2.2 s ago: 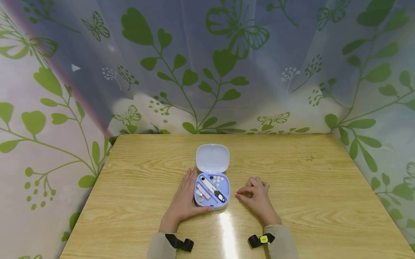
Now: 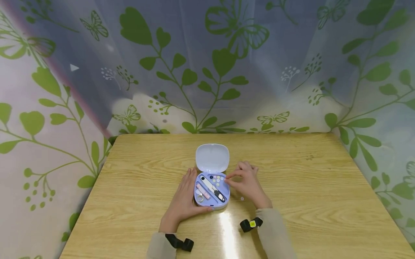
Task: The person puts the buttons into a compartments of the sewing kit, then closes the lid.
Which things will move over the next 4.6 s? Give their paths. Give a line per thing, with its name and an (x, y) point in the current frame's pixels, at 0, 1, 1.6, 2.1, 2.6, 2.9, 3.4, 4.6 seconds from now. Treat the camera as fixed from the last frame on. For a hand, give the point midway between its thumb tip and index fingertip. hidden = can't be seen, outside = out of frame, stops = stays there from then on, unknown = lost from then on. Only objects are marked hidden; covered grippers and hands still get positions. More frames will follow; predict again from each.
right hand: (225, 178) (221, 180) (221, 180) (224, 175) (234, 178) (238, 186) (241, 195) (239, 191)

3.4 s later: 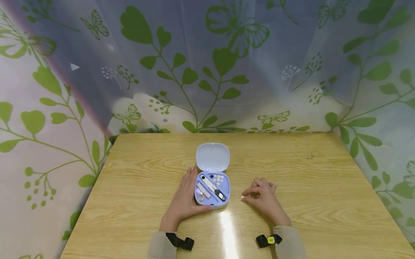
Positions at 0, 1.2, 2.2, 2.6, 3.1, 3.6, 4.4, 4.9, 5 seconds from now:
small white button: (243, 197) (240, 192) (224, 183) (221, 185) stops
right hand: (241, 195) (239, 190) (224, 181) (221, 183) stops

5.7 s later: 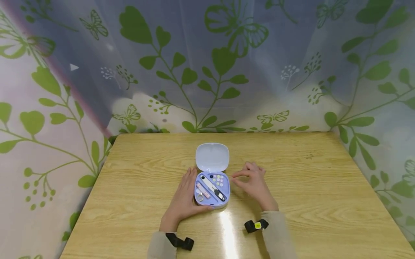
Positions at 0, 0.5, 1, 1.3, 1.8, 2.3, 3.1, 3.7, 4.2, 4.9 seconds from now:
small black button: hidden (253, 190) (253, 190) (253, 189) (253, 189) (253, 189) (251, 184) (241, 178) (231, 177) (225, 178)
right hand: (231, 176) (245, 176) (251, 183) (250, 186) (250, 187) (251, 187) (250, 183) (241, 176) (230, 174) (224, 178)

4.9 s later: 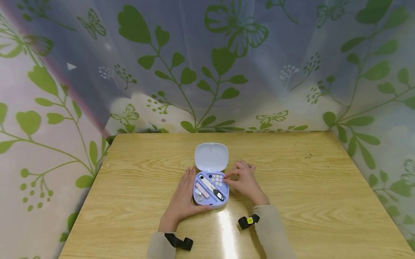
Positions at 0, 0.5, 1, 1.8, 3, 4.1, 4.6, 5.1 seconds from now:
right hand: (223, 178) (223, 179) (223, 178) (238, 172) (247, 191) (246, 192) (246, 191) (244, 186)

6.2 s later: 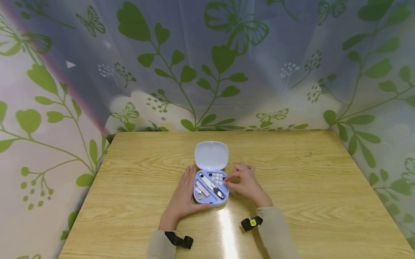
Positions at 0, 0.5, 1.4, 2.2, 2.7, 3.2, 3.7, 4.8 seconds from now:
right hand: (224, 181) (223, 181) (224, 181) (241, 174) (253, 183) (254, 189) stops

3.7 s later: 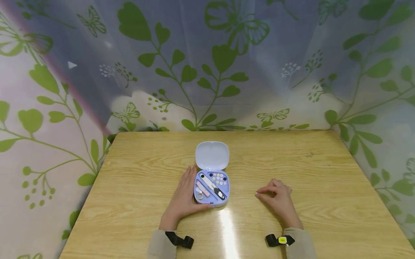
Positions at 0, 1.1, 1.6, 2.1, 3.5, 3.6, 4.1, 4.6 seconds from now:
small pale pink button: (256, 193) (255, 190) (247, 185) (232, 181) (225, 187) (224, 186) (222, 183) (222, 183)
right hand: (254, 191) (254, 189) (246, 183) (232, 179) (224, 185) (224, 185) (222, 181) (221, 181)

